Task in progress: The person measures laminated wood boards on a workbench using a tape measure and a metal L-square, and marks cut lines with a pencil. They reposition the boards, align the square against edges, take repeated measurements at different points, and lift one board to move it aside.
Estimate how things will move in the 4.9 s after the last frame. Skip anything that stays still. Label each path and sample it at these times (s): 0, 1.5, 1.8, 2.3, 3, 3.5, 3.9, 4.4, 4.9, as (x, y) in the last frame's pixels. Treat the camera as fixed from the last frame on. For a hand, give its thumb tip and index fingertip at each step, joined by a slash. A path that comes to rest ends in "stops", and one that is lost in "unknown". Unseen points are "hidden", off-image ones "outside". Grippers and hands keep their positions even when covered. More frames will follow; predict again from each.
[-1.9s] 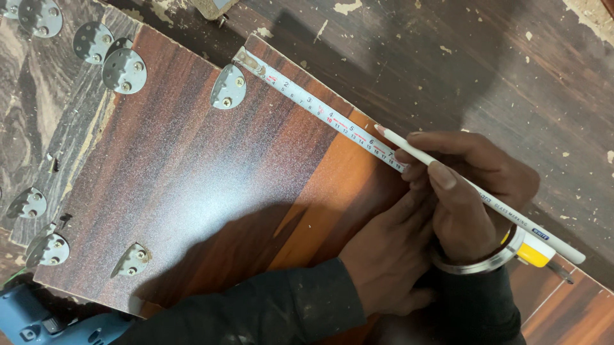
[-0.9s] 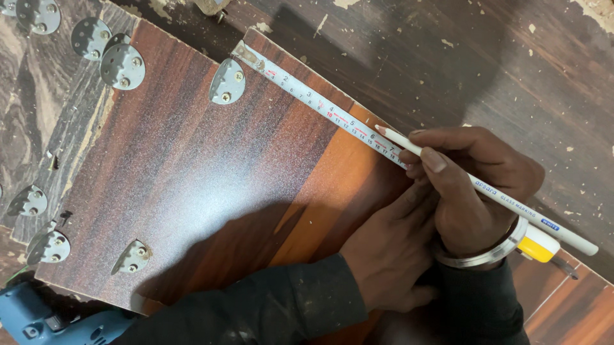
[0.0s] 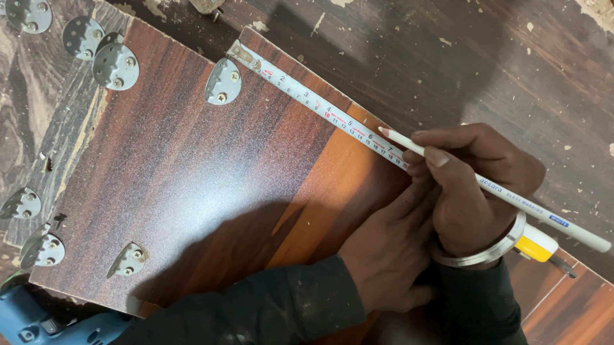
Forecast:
white marking pencil: (494, 188) (495, 189) (493, 181) (491, 181) (490, 179) (492, 179) (497, 175) (491, 157) (490, 156)
left hand: (430, 293)/(444, 219) (433, 294)/(444, 223) (432, 292)/(441, 222) (430, 293)/(432, 229) (430, 293)/(436, 227) (428, 294)/(436, 224) (431, 294)/(442, 214) (433, 294)/(444, 220) (433, 293)/(443, 224)
right hand: (443, 152)/(425, 140) (427, 147)/(426, 141) (427, 141)/(427, 141) (425, 142)/(424, 141) (425, 141)/(424, 140) (425, 140)/(423, 138) (444, 139)/(436, 126) (423, 131)/(421, 133) (421, 129)/(420, 134)

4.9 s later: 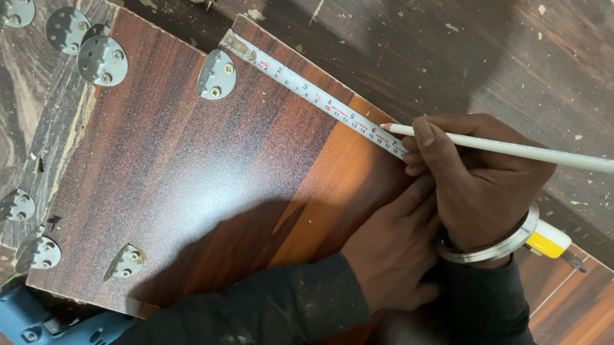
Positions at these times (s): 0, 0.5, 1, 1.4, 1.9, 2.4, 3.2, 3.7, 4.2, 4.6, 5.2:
white marking pencil: (501, 148) (501, 148) (500, 145) (501, 144) (501, 144) (503, 140) (558, 141) (561, 259) (507, 292) (427, 340) (492, 223)
yellow tape measure: (548, 240) (548, 240) (549, 240) (548, 239) (547, 239) (547, 239) (541, 229) (526, 219) (483, 229) (389, 283) (442, 200)
left hand: (438, 288)/(448, 218) (436, 287)/(446, 215) (436, 291)/(443, 218) (437, 291)/(445, 217) (436, 291)/(447, 217) (437, 289)/(445, 218) (436, 282)/(450, 201) (444, 272)/(494, 191) (438, 333)/(441, 284) outside/(337, 326) outside
right hand: (427, 120)/(426, 125) (425, 119)/(427, 126) (428, 119)/(428, 125) (429, 118)/(427, 124) (426, 118)/(425, 124) (425, 118)/(424, 121) (508, 102)/(477, 105) (539, 230)/(582, 200) (464, 244)/(500, 228) (383, 301)/(410, 286) (456, 214)/(467, 204)

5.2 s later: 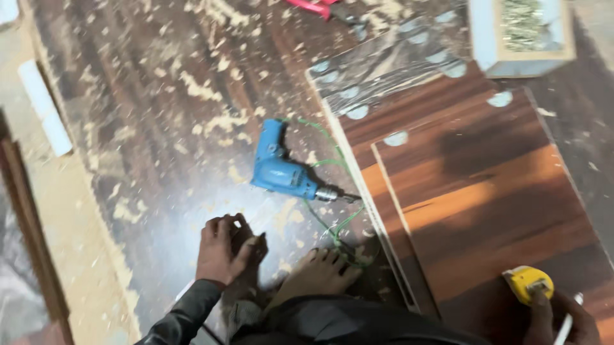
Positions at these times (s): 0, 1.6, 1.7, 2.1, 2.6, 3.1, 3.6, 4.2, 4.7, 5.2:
white marking pencil: (566, 324) (594, 320) (580, 309) (582, 269) (571, 239) (565, 235) (582, 230) (565, 236) (607, 234) (575, 235)
yellow tape measure: (530, 285) (513, 285) stops
metal L-square: hidden (472, 125) (510, 164) (464, 181) (475, 189) stops
left hand: (252, 244)/(232, 220) (370, 278)/(380, 256) (500, 176)/(519, 163) (561, 155)/(537, 148) (575, 164)/(569, 143) (576, 167)/(569, 146) (579, 167)/(576, 145) (576, 167)/(576, 144) (577, 165)/(576, 145) (578, 155)/(572, 146)
right hand: (538, 299)/(547, 302) (580, 280)/(591, 270) (569, 271)/(571, 259) (598, 239)/(565, 216) (564, 205)/(545, 200) (545, 203)/(540, 195) (563, 197)/(555, 189) (538, 208)/(532, 198) (589, 204)/(583, 195) (549, 206)/(546, 198)

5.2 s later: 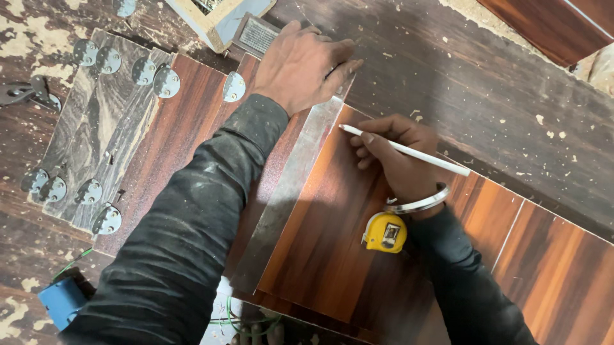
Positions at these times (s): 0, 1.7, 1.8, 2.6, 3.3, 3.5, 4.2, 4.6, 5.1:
white marking pencil: (404, 149) (406, 257) (405, 254) (402, 259) outside outside outside outside outside
yellow tape measure: (385, 233) (383, 227) (382, 225) (376, 229) outside outside outside (468, 344) (334, 311)
metal L-square: (296, 174) hidden (121, 212) outside stops
right hand: (368, 136)/(361, 129) (374, 247)/(398, 211) (372, 242)/(396, 207) (365, 244)/(391, 210) outside outside outside outside/(523, 342) (515, 323)/(546, 302)

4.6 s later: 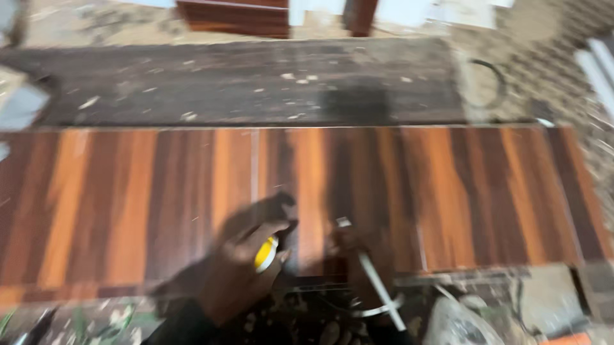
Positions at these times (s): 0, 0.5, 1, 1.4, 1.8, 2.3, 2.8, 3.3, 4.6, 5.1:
white marking pencil: (378, 286) (356, 231) (300, 142) (302, 168) (306, 174) (305, 189) (307, 197) (329, 133) hidden hidden
yellow tape measure: (266, 254) (162, 290) (183, 300) (205, 331) (201, 326) outside outside (158, 310) hidden hidden
red-brown laminated board with two brackets: (307, 201) (307, 201) (283, 192) (266, 219) (271, 228) (263, 244) (245, 252) (221, 200) hidden hidden
left hand: (285, 261)/(285, 231) (178, 274)/(173, 274) (178, 272)/(194, 283) (206, 298)/(224, 314) (202, 311)/(211, 309) (201, 329)/(204, 330) (202, 328)/(205, 327) (175, 287)/(180, 276) unknown
right hand: (342, 241)/(335, 235) (332, 224)/(341, 193) (277, 148)/(290, 115) (274, 173)/(286, 142) (281, 171)/(290, 159) (281, 182)/(294, 172) (272, 188)/(291, 181) (289, 129)/(311, 132) unknown

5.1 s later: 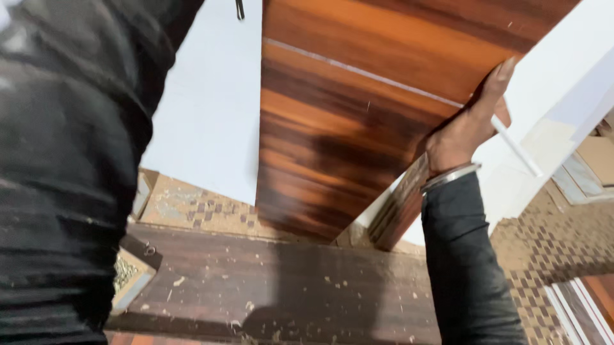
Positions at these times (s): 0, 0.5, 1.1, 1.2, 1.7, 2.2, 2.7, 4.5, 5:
white marking pencil: (513, 144) (451, 87) (418, 66) (414, 74) (396, 161) (341, 336) outside hidden hidden
yellow tape measure: hidden outside outside outside outside (284, 187) outside outside outside
red-brown laminated board with two brackets: (365, 86) (340, 60) (333, 30) (327, 30) (295, 188) stops
right hand: (513, 66)/(491, 49) (441, 28)/(425, 46) (414, 24)/(408, 34) (411, 34)/(407, 37) (386, 126)/(382, 126) (310, 306)/(308, 300) outside unknown

